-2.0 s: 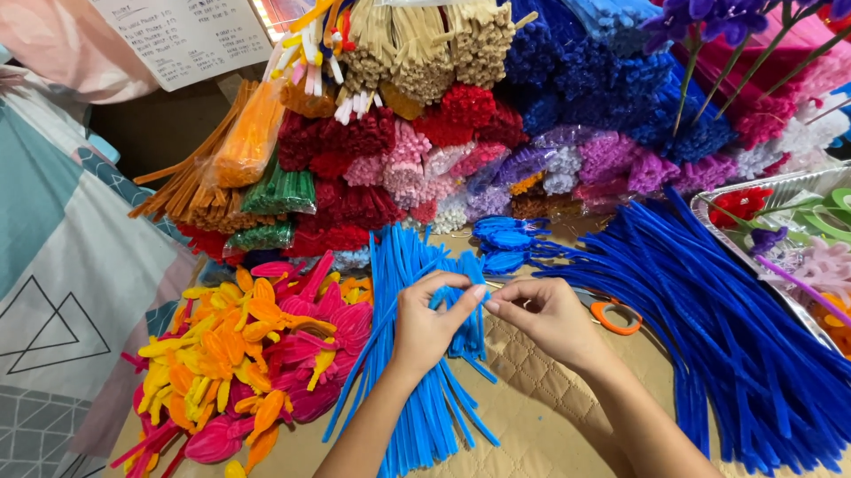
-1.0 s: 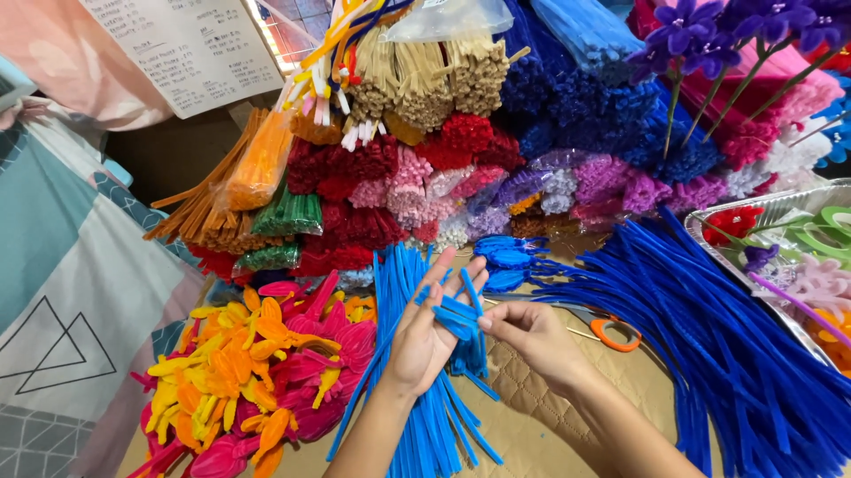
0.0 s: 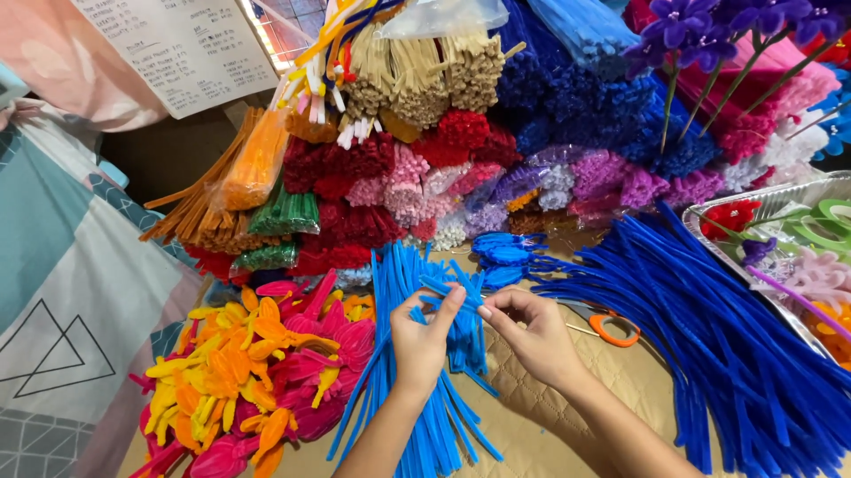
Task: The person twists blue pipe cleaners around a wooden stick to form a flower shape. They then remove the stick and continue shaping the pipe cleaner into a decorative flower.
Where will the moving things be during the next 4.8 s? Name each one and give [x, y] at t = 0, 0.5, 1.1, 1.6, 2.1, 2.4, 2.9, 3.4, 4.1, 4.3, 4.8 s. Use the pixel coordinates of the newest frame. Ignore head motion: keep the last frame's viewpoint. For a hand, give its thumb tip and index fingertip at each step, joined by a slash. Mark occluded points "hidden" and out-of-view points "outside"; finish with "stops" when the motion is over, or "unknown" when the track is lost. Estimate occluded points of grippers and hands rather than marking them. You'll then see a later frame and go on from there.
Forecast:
bunch of short light blue pipe cleaners: [455, 293] [459, 295] [466, 291] [462, 299] [455, 296] [453, 292] [471, 299] [485, 369] [448, 305] [443, 304] [452, 308]
left hand: [458, 290]/[460, 297] [475, 297]/[470, 307] [446, 292]/[469, 276] [440, 286]/[459, 270] [468, 290]/[457, 288] [471, 290]/[461, 292] [440, 283]/[452, 261] [512, 391]/[522, 415] [473, 303]/[502, 295] [467, 299]/[493, 290] [474, 302]/[495, 288]
right hand: [482, 308]/[482, 316] [482, 309]/[484, 318] [489, 301]/[484, 304] [478, 309]/[476, 309] [488, 307]/[486, 309] [484, 308]/[482, 309] [509, 296]/[517, 306] [515, 376]/[499, 354] [667, 296]/[667, 294] [655, 302]/[675, 311] [602, 303]/[606, 300]

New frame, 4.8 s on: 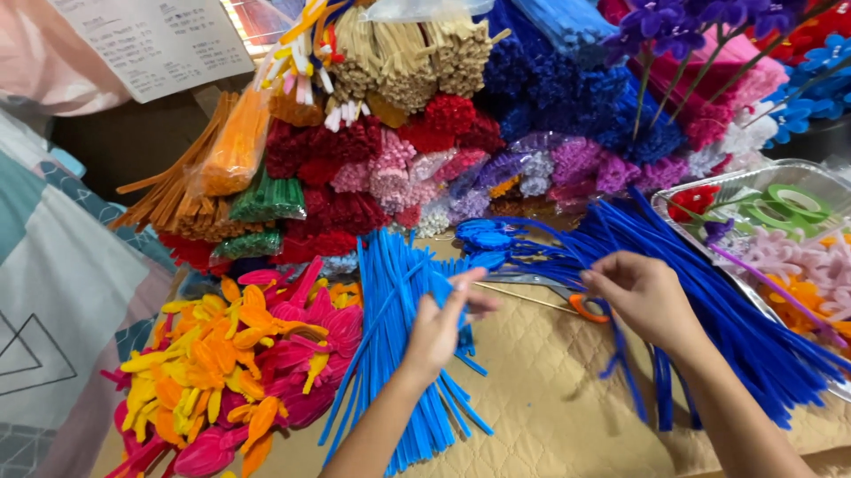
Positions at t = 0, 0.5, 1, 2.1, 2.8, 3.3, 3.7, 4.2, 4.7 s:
bunch of short light blue pipe cleaners: [443, 289] [376, 278] [324, 269] [387, 280] [349, 273] [336, 272] [433, 292] [452, 296] [429, 289]
long dark blue pipe cleaner: [585, 276] [446, 301] [423, 305] [475, 325] [456, 293] [461, 251] [503, 337] [502, 379] [496, 354]
long dark blue pipe cleaner: [620, 348] [555, 362] stops
left hand: [465, 283]/[483, 270] [386, 256]/[400, 235] [326, 244]/[344, 225] [392, 256]/[407, 230] [352, 249]/[370, 232] [336, 247]/[353, 223] [453, 273]/[474, 259] [479, 287]/[492, 271] [452, 271]/[478, 263]
right hand: [584, 280]/[587, 278] [458, 311]/[451, 303] [472, 334]/[463, 335] [473, 312]/[447, 315] [497, 312]/[495, 320] [549, 250]/[552, 254] [526, 258]/[530, 251] [484, 297]/[500, 275] [470, 307]/[477, 277]

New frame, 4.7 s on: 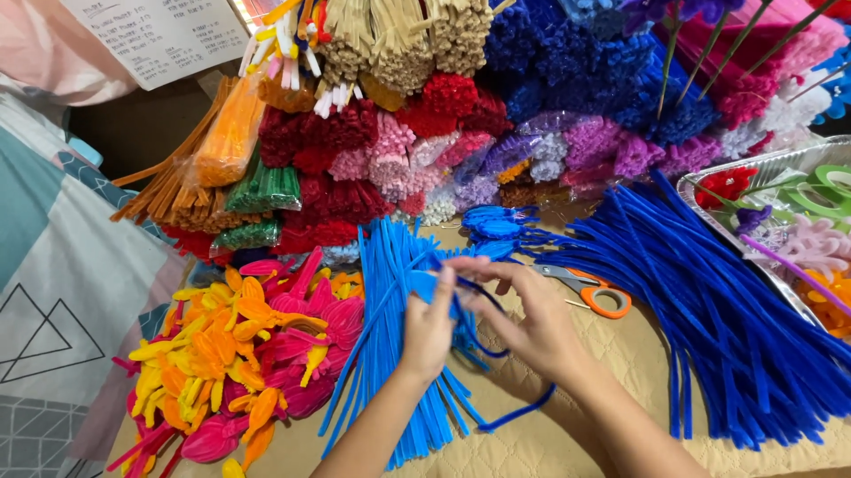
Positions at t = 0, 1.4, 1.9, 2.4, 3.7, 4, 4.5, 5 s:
bunch of short light blue pipe cleaners: [425, 284] [376, 278] [431, 284] [423, 280] [454, 319] [459, 320] [465, 331] [464, 326]
long dark blue pipe cleaner: [495, 355] [439, 283] [477, 326] [505, 291] [532, 425] [532, 425] [530, 418] [514, 410]
left hand: [450, 266]/[478, 257] [381, 253]/[402, 237] [463, 276]/[482, 255] [447, 269]/[467, 262] [475, 332]/[499, 326] [474, 336]/[502, 327] [475, 353]/[485, 364] [488, 334]/[491, 358]
right hand: [469, 305]/[475, 272] [475, 302]/[465, 296] [481, 318]/[473, 319] [492, 298]/[494, 291] [481, 374]/[492, 401] [480, 372]/[492, 398] [470, 340]/[471, 330] [478, 322]/[480, 322]

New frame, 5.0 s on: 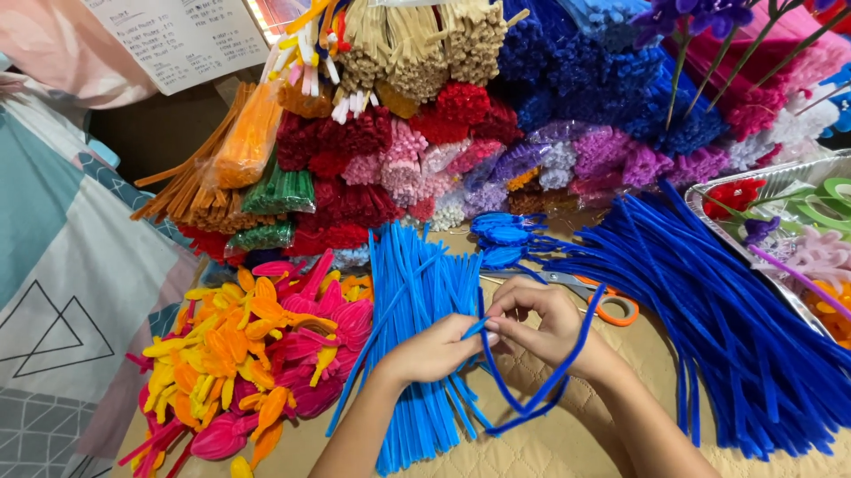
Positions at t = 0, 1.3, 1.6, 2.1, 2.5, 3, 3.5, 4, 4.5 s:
bunch of short light blue pipe cleaners: [475, 328] [474, 345] [485, 359] [496, 365] [501, 354] [498, 358] [491, 361] [509, 376] [508, 360]
long dark blue pipe cleaner: [524, 412] [499, 356] [511, 361] [534, 355] [536, 351] [546, 318] [548, 341] [562, 369] [558, 362]
left hand: [498, 336]/[501, 361] [482, 355]/[493, 370] [492, 372]/[474, 383] [515, 377]/[513, 401] [521, 361]/[519, 359] [524, 341]/[522, 345] [515, 334]/[518, 340] [537, 371]/[535, 368] [535, 358]/[533, 355]
right hand: [489, 324]/[491, 324] [562, 299]/[555, 264] [498, 371]/[491, 350] [512, 362]/[514, 364] [526, 355]/[533, 360] [561, 310]/[556, 326] [569, 360]/[557, 345] [552, 379]/[540, 368] [555, 353]/[542, 346]

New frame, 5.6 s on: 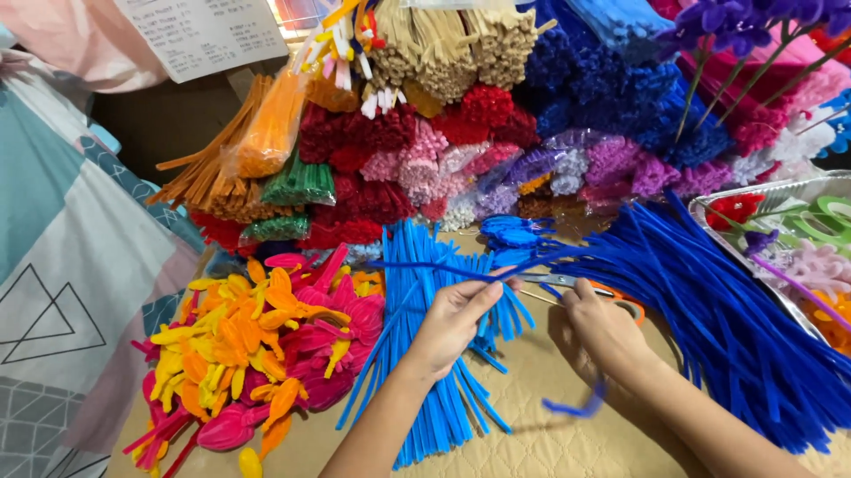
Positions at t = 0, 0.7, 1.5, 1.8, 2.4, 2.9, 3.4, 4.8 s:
bunch of short light blue pipe cleaners: [505, 309] [500, 299] [533, 337] [533, 343] [530, 406] [500, 368] [487, 340] [488, 344]
long dark blue pipe cleaner: [487, 278] [477, 265] [518, 298] [543, 305] [555, 363] [528, 336] [503, 306] [509, 318]
thin wooden stick: [543, 300] [544, 311] [535, 301] [528, 305] [574, 375] [536, 338] [503, 309] [508, 313]
left hand: [505, 286]/[517, 285] [481, 275]/[480, 272] [526, 316]/[524, 305] [532, 320]/[525, 316] [554, 363]/[531, 367] [522, 336]/[517, 337] [498, 307]/[488, 313] [501, 319]/[490, 323]
right hand: [577, 323]/[576, 307] [558, 324]/[541, 298] [600, 299]/[585, 295] [587, 304]/[568, 298] [607, 294]/[599, 290] [561, 274]/[558, 268] [518, 257]/[520, 250] [522, 282]/[522, 275]

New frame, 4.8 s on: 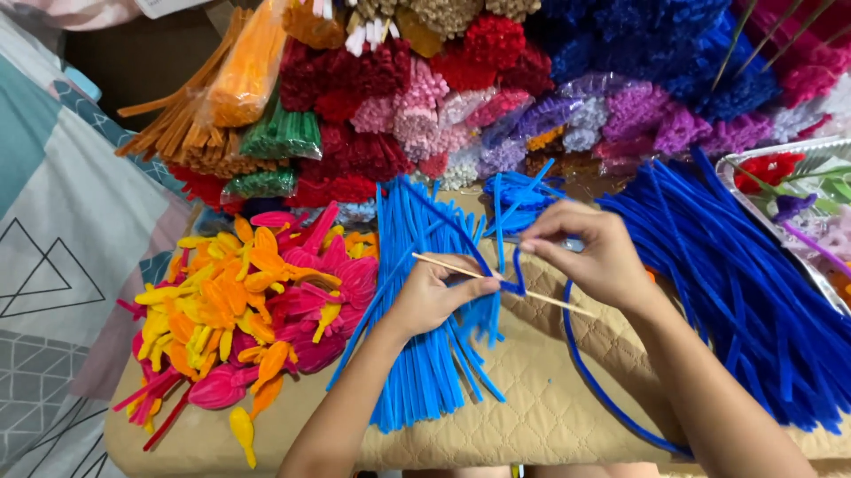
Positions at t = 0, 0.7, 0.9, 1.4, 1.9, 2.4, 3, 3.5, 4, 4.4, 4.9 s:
bunch of short light blue pipe cleaners: [484, 312] [469, 265] [473, 283] [472, 281] [482, 279] [486, 307] [499, 288] [541, 280] [538, 282] [531, 274] [526, 278]
long dark blue pipe cleaner: [508, 285] [469, 226] [486, 249] [489, 244] [482, 238] [512, 280] [517, 255] [537, 262] [532, 266] [526, 260] [519, 265]
thin wooden stick: [504, 284] [469, 227] [477, 251] [482, 249] [475, 241] [502, 279] [510, 257] [536, 250] [533, 259] [528, 252] [524, 260]
left hand: [499, 286]/[487, 289] [460, 227]/[463, 235] [483, 255]/[480, 258] [476, 252]/[475, 257] [471, 236]/[473, 248] [503, 279]/[494, 285] [508, 275]/[489, 253] [498, 308]/[500, 305] [496, 301]/[491, 306] [493, 302]/[495, 302] [496, 314]/[486, 287]
right hand: [524, 246]/[525, 239] [517, 254]/[516, 252] [529, 240]/[524, 234] [527, 239]/[522, 239] [522, 241]/[521, 242] [519, 268]/[525, 289] [515, 268]/[510, 265] [549, 257]/[541, 257] [543, 265]/[545, 264] [542, 260]/[537, 254] [532, 264]/[530, 259]

